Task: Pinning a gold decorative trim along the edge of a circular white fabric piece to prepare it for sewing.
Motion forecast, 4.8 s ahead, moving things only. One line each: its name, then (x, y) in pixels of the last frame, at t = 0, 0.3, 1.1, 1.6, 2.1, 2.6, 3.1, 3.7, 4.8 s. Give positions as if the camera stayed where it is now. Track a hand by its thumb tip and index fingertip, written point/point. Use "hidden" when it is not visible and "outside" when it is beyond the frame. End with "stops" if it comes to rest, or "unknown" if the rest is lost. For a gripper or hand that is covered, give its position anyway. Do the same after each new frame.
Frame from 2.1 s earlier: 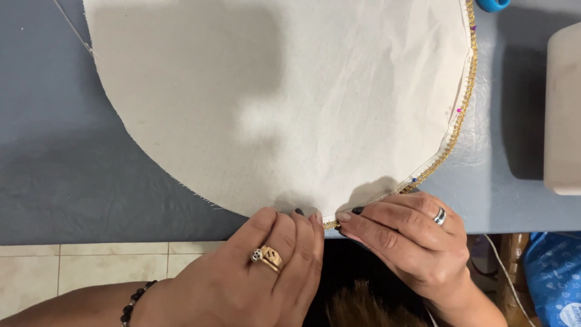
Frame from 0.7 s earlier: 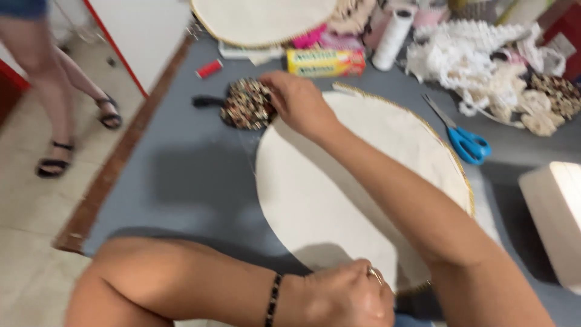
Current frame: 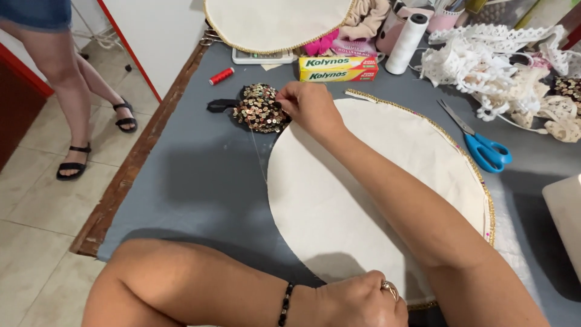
round white fabric piece: (377, 198) (376, 195) (375, 192) (377, 192) (375, 192) (375, 194) (376, 196) (357, 183) (370, 195)
gold decorative trim: (478, 173) (480, 178) (478, 178) (482, 178) (481, 178) (479, 178) (477, 177) (484, 186) (496, 218)
sequined heart pincushion: (260, 108) (262, 109) (260, 110) (263, 99) (262, 99) (260, 111) (264, 114) (272, 119) (272, 119)
left hand: (378, 311)/(370, 318) (386, 305)/outside (374, 308)/outside (377, 308)/outside (386, 308)/outside (378, 309)/(373, 326) (383, 306)/(383, 317) (391, 302)/(387, 295) (408, 300)/(399, 291)
right hand: (285, 100)/(281, 102) (291, 100)/(280, 96) (284, 99)/(283, 102) (291, 96)/(290, 98) (288, 101)/(287, 99) (287, 106)/(279, 104) (299, 114)/(288, 117) (375, 178)/(375, 172) (447, 308)/(425, 294)

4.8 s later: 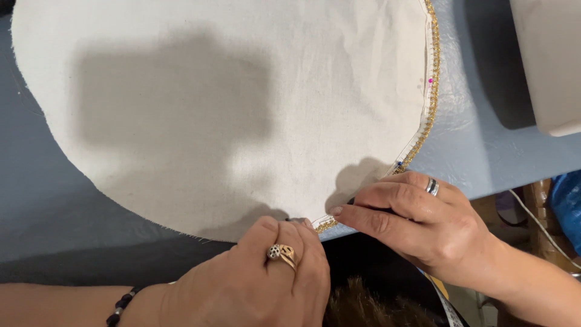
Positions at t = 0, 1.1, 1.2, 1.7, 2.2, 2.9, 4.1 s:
round white fabric piece: (227, 82) (237, 47) (238, 48) (242, 54) (230, 92) (288, 118) (245, 64)
gold decorative trim: (436, 59) (460, 29) (459, 29) (459, 21) (452, 42) outside outside
left hand: (318, 231)/(304, 222) (319, 232)/(315, 221) (315, 236)/(310, 222) (321, 236)/(316, 229) (326, 255)/(323, 249) (325, 291)/(350, 272) (85, 105)/(33, 15)
right hand: (370, 219)/(341, 209) (353, 226)/(337, 212) (354, 229)/(342, 210) (348, 216)/(338, 213) (358, 221)/(363, 204) (460, 181)/(435, 191) (484, 18)/outside

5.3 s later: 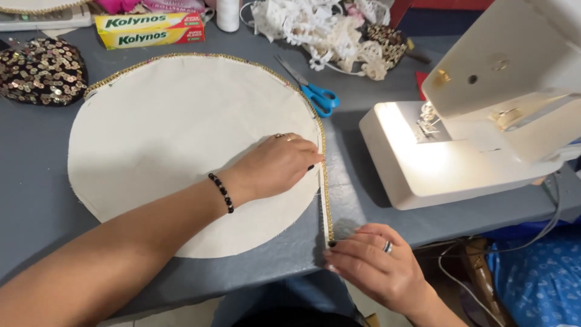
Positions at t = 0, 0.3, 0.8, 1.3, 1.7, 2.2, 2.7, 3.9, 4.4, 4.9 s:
round white fabric piece: (198, 147) (199, 148) (194, 143) (185, 145) (180, 146) (179, 147) (179, 158) (191, 157) (193, 158) (191, 153)
gold decorative trim: (283, 80) (269, 75) (274, 78) (287, 88) (293, 90) (300, 104) (302, 119) (302, 126) stops
left hand: (301, 163)/(317, 164) (304, 164)/(315, 165) (303, 164)/(315, 165) (306, 174)/(312, 179) (300, 177)/(307, 188) (292, 257)/(293, 258) (276, 263)/(273, 278) (282, 244)/(262, 258) (280, 238)/(252, 259) (280, 236)/(261, 255)
right hand: (330, 262)/(330, 255) (311, 246)/(310, 240) (287, 254)/(289, 236) (329, 187)/(318, 179) (326, 193)/(318, 188) (324, 195)/(320, 190) (320, 192)/(314, 191) (314, 205)/(310, 202) (311, 210)/(309, 207) (312, 214)/(308, 211)

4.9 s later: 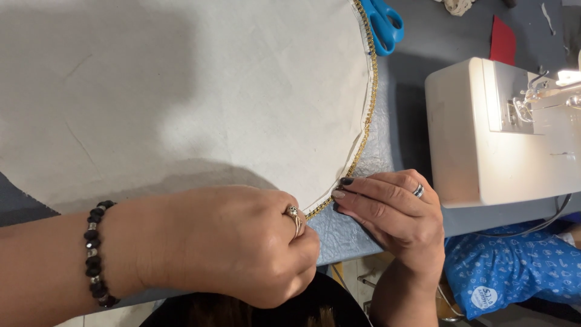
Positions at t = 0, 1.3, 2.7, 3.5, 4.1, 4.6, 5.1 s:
round white fabric piece: (171, 73) (197, 83) (168, 95) (178, 99) (182, 101) (194, 73) (197, 86)
gold decorative trim: (375, 68) (403, 76) (378, 64) (372, 69) (377, 70) outside (357, 142)
left hand: (304, 239)/(270, 255) (293, 264)/(299, 244) (327, 272)/(343, 239) (326, 275)/(337, 242) (319, 276)/(330, 242) (297, 278)/(320, 250) (311, 256)/(310, 256)
right hand: (343, 202)/(338, 197) (355, 218)/(333, 214) (379, 177)/(353, 168) (348, 207)/(330, 203) (352, 208)/(335, 205) (351, 231)/(330, 210) outside

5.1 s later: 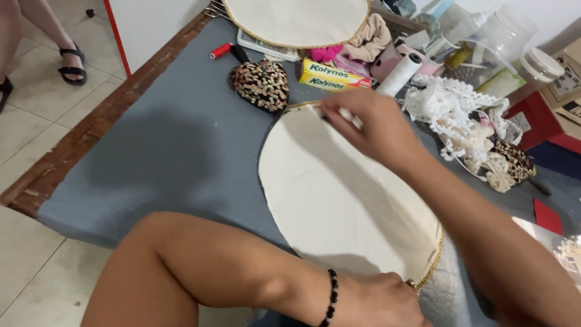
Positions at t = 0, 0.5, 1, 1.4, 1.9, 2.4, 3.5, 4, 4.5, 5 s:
round white fabric piece: (345, 195) (346, 195) (344, 194) (348, 191) (338, 186) (348, 201) stops
gold decorative trim: (439, 245) (400, 142) (401, 142) (408, 144) (428, 163) (459, 214) stops
sequined heart pincushion: (261, 85) (254, 87) (238, 101) (246, 104) (265, 126) stops
left hand: (402, 326)/outside (397, 314)/(388, 324) (402, 321)/(398, 326) outside outside/(413, 319) (414, 326)/(421, 309) (405, 317)/(413, 311) (408, 316)/(416, 314) (412, 316)/(415, 311) (412, 312)/(415, 311)
right hand: (327, 115)/(319, 111) (276, 78)/(271, 77) (260, 85)/(266, 92) (283, 110)/(275, 112) (419, 210)/(414, 210) (440, 289)/(432, 286) (431, 291)/(423, 287) stops

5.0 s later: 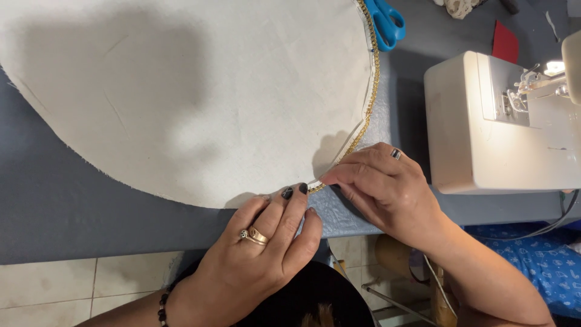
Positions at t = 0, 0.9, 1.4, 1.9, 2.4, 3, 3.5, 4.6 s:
round white fabric piece: (187, 73) (185, 72) (188, 70) (193, 63) (204, 51) (226, 76) (233, 83) (246, 110)
gold decorative trim: (378, 59) (375, 55) (379, 54) (382, 53) (386, 35) (392, 26) outside outside
left hand: (307, 217)/(311, 214) (311, 223)/(309, 219) (307, 223)/(322, 201) (299, 232)/(319, 213) (257, 251)/(268, 228) (213, 226)/(246, 212) (209, 80)/(190, 74) outside
right hand: (336, 178)/(326, 175) (326, 182)/(316, 179) (359, 168)/(331, 159) (358, 173)/(324, 162) (354, 187)/(334, 175) (338, 209)/(343, 201) (334, 241)/(346, 214) (335, 251)/(356, 208)

